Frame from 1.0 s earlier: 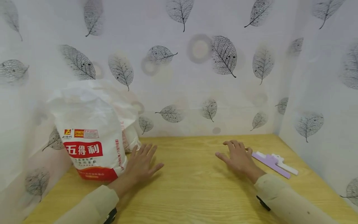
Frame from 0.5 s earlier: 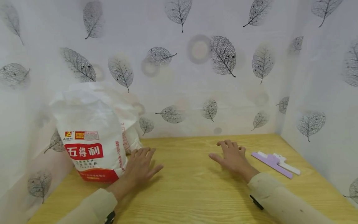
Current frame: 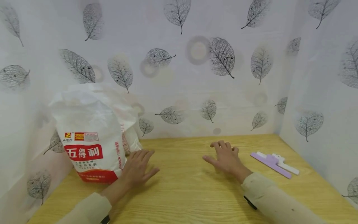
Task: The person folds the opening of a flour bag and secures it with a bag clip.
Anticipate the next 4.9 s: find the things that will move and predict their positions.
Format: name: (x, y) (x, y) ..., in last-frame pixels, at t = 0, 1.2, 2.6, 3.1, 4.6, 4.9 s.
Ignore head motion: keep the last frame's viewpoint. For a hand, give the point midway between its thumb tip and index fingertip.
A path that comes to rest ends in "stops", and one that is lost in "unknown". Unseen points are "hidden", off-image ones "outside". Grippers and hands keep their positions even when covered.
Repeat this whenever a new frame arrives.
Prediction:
left hand: (156, 160) (149, 166) (124, 167) (112, 167) (89, 169) (83, 170)
right hand: (207, 152) (192, 155) (172, 161) (166, 164) (139, 173) (137, 170)

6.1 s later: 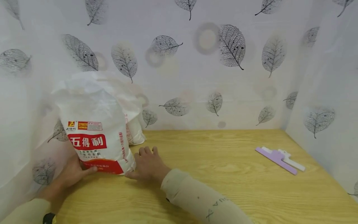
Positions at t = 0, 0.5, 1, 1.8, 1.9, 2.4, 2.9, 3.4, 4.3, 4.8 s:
white flour bag with red label: (94, 128) (96, 128) (101, 129) (106, 129) (107, 129) (111, 129) (116, 128) (121, 126) (129, 125) (132, 124)
left hand: (96, 158) (99, 160) (104, 163) (107, 164) (108, 164) (111, 164) (116, 163) (121, 161) (128, 158) (131, 158)
right hand: (131, 168) (130, 170) (134, 170) (138, 169) (138, 170) (143, 169) (147, 167) (152, 166) (159, 164) (162, 164)

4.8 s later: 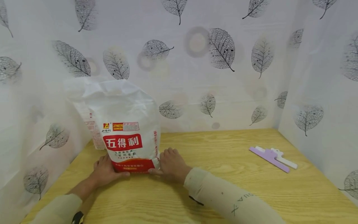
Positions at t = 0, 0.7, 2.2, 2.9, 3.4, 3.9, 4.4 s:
white flour bag with red label: (125, 128) (132, 127) (144, 125) (152, 124) (156, 123) (160, 123) (165, 123)
left hand: (125, 162) (131, 161) (142, 159) (149, 157) (152, 157) (156, 157) (160, 157)
right hand: (156, 167) (162, 165) (174, 164) (180, 162) (183, 162) (187, 162) (190, 161)

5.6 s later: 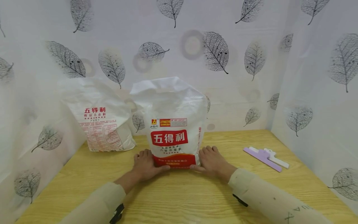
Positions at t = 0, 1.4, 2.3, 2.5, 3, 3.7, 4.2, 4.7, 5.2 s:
white flour bag with red label: (169, 123) (176, 123) (176, 123) (176, 123) (177, 124) (178, 126) stops
left hand: (163, 157) (158, 141) (143, 93) (149, 83) (167, 85) (161, 85) (169, 93) (165, 96) (162, 93)
right hand: (194, 161) (198, 146) (211, 110) (210, 104) (203, 100) (204, 103) (199, 106) (196, 103) (200, 110)

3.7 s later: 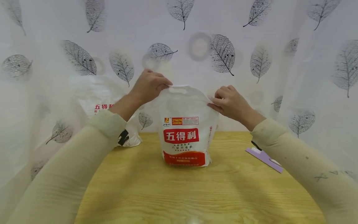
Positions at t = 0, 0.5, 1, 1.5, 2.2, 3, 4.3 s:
left hand: (170, 85) (178, 93) (173, 96) (170, 93) (171, 94) (193, 102) (195, 103)
right hand: (210, 104) (206, 106) (202, 103) (206, 110) (231, 103) (245, 123) unknown

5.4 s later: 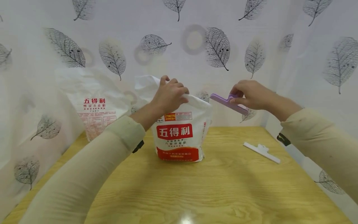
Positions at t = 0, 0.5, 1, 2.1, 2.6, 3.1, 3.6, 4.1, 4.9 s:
purple bag clip: (230, 103) (226, 106) (221, 107) (209, 103) (201, 100) (195, 98) (192, 96) stops
left hand: (189, 96) (188, 96) (188, 97) (179, 94) (177, 91) (177, 92) (178, 93) (168, 87) (148, 98)
right hand: (231, 101) (228, 104) (223, 103) (211, 101) (202, 98) (195, 95) (192, 93) (194, 93) (209, 113)

